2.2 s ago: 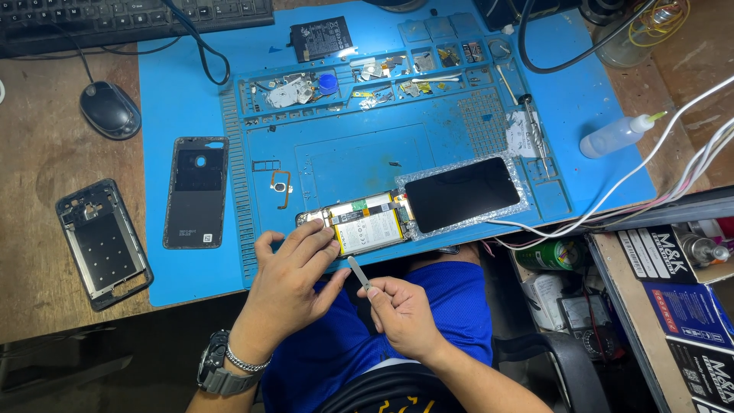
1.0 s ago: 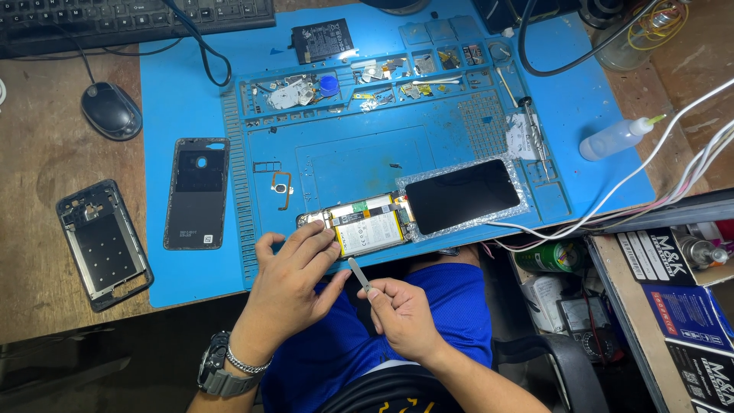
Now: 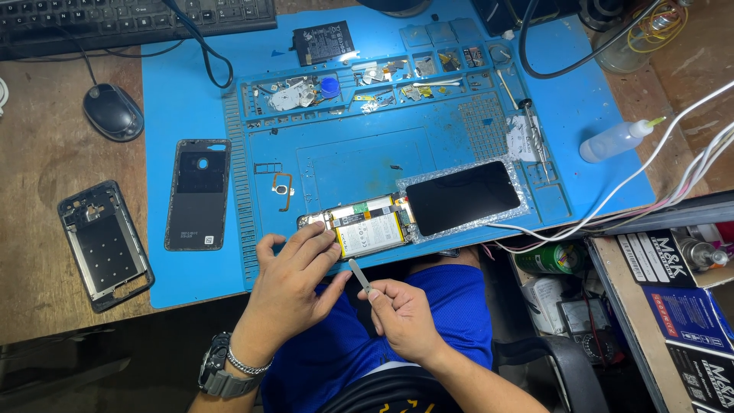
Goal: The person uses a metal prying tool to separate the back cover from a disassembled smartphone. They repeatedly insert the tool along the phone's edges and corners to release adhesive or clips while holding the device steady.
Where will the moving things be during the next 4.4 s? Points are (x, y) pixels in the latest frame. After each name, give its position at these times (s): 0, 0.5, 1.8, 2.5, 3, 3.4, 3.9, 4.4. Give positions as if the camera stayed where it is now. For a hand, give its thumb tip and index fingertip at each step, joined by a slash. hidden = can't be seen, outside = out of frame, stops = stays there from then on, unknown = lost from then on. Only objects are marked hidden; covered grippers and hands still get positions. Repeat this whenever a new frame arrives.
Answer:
black and silver phone housing frame: (105, 245) (105, 245) (105, 245) (104, 248) (159, 283) (259, 282) (262, 282) (263, 277)
metal tweezers (prying tool): (361, 279) (362, 279) (384, 280) (383, 314) (423, 289) (395, 301) (345, 313) (340, 307)
left hand: (347, 274)/(338, 252) (345, 275)/(338, 255) (344, 275)/(335, 258) (127, 223)/(64, 241) (144, 260)/(118, 240) (258, 261)/(217, 222) (265, 266)/(253, 228) (294, 278)/(256, 227)
right hand: (370, 291)/(357, 298) (370, 291)/(357, 298) (390, 293)/(378, 297) (383, 329)/(382, 335) (440, 306)/(442, 303) (413, 323)/(406, 297) (362, 331)/(350, 305) (360, 327)/(345, 307)

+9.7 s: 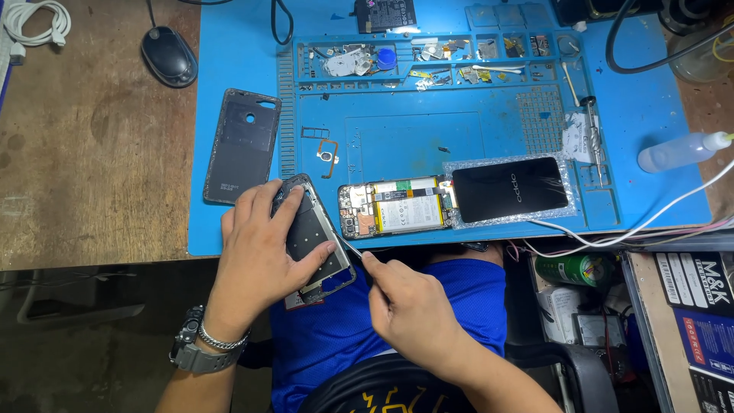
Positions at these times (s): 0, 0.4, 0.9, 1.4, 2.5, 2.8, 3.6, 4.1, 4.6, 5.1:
metal tweezers (prying tool): (365, 259) (367, 267) (355, 245) (365, 262) (351, 240) (359, 250) (358, 246) (356, 246) (353, 244) (349, 232)
right hand: (378, 282)/(364, 252) (380, 290)/(366, 261) (368, 272)/(356, 241) (377, 290)/(367, 257) (364, 265)/(353, 236) (373, 274)/(361, 245) (370, 270)/(358, 241) (369, 268)/(359, 240) (363, 269)/(352, 239) (357, 256)/(347, 227)

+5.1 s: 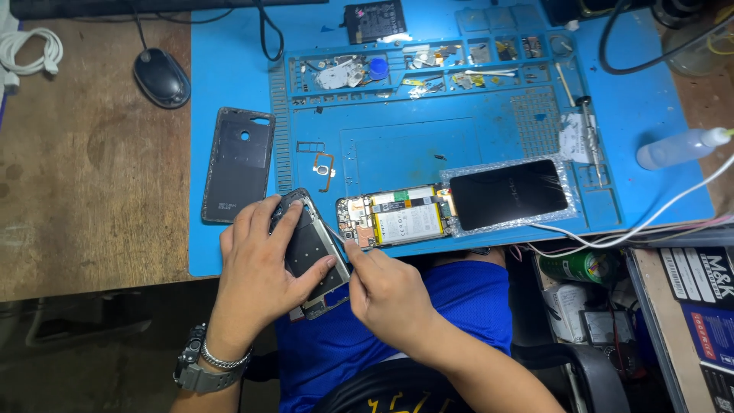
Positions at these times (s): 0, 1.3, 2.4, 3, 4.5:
black and silver phone housing frame: (306, 252) (313, 265) (316, 272) stops
metal tweezers (prying tool): (347, 245) (358, 256) (358, 267) (344, 239) (351, 256)
left hand: (331, 261)/(300, 205) (336, 272)/(304, 215) (338, 285)/(308, 224) stops
right hand: (357, 269)/(346, 241) (372, 283)/(360, 254) (372, 291)/(360, 263) (357, 265)/(346, 234) (361, 284)/(351, 252)

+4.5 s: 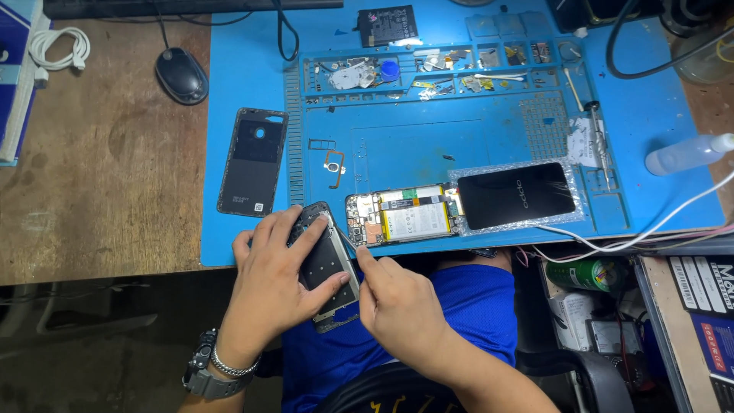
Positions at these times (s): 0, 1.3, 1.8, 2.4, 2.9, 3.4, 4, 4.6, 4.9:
black and silver phone housing frame: (325, 266) (327, 279) (328, 279) (326, 280) (329, 280) (329, 285) (289, 286) (265, 275) (262, 275)
metal tweezers (prying tool): (359, 251) (358, 249) (353, 242) (356, 246) (354, 242) (362, 258) (358, 262) (354, 268) (354, 268)
left hand: (345, 278)/(324, 219) (349, 294)/(331, 231) (348, 293)/(333, 230) (344, 296)/(331, 232) (347, 295)/(332, 229) (353, 294)/(331, 240) (312, 307)/(324, 252) (297, 292)/(318, 260) (294, 291)/(318, 267)
right hand: (367, 279)/(359, 247) (368, 280)/(358, 245) (360, 274)/(353, 239) (368, 277)/(356, 243) (363, 272)/(355, 238) (360, 272)/(359, 257) (368, 272)/(368, 264) (360, 274)/(358, 270) (366, 277)/(363, 269)

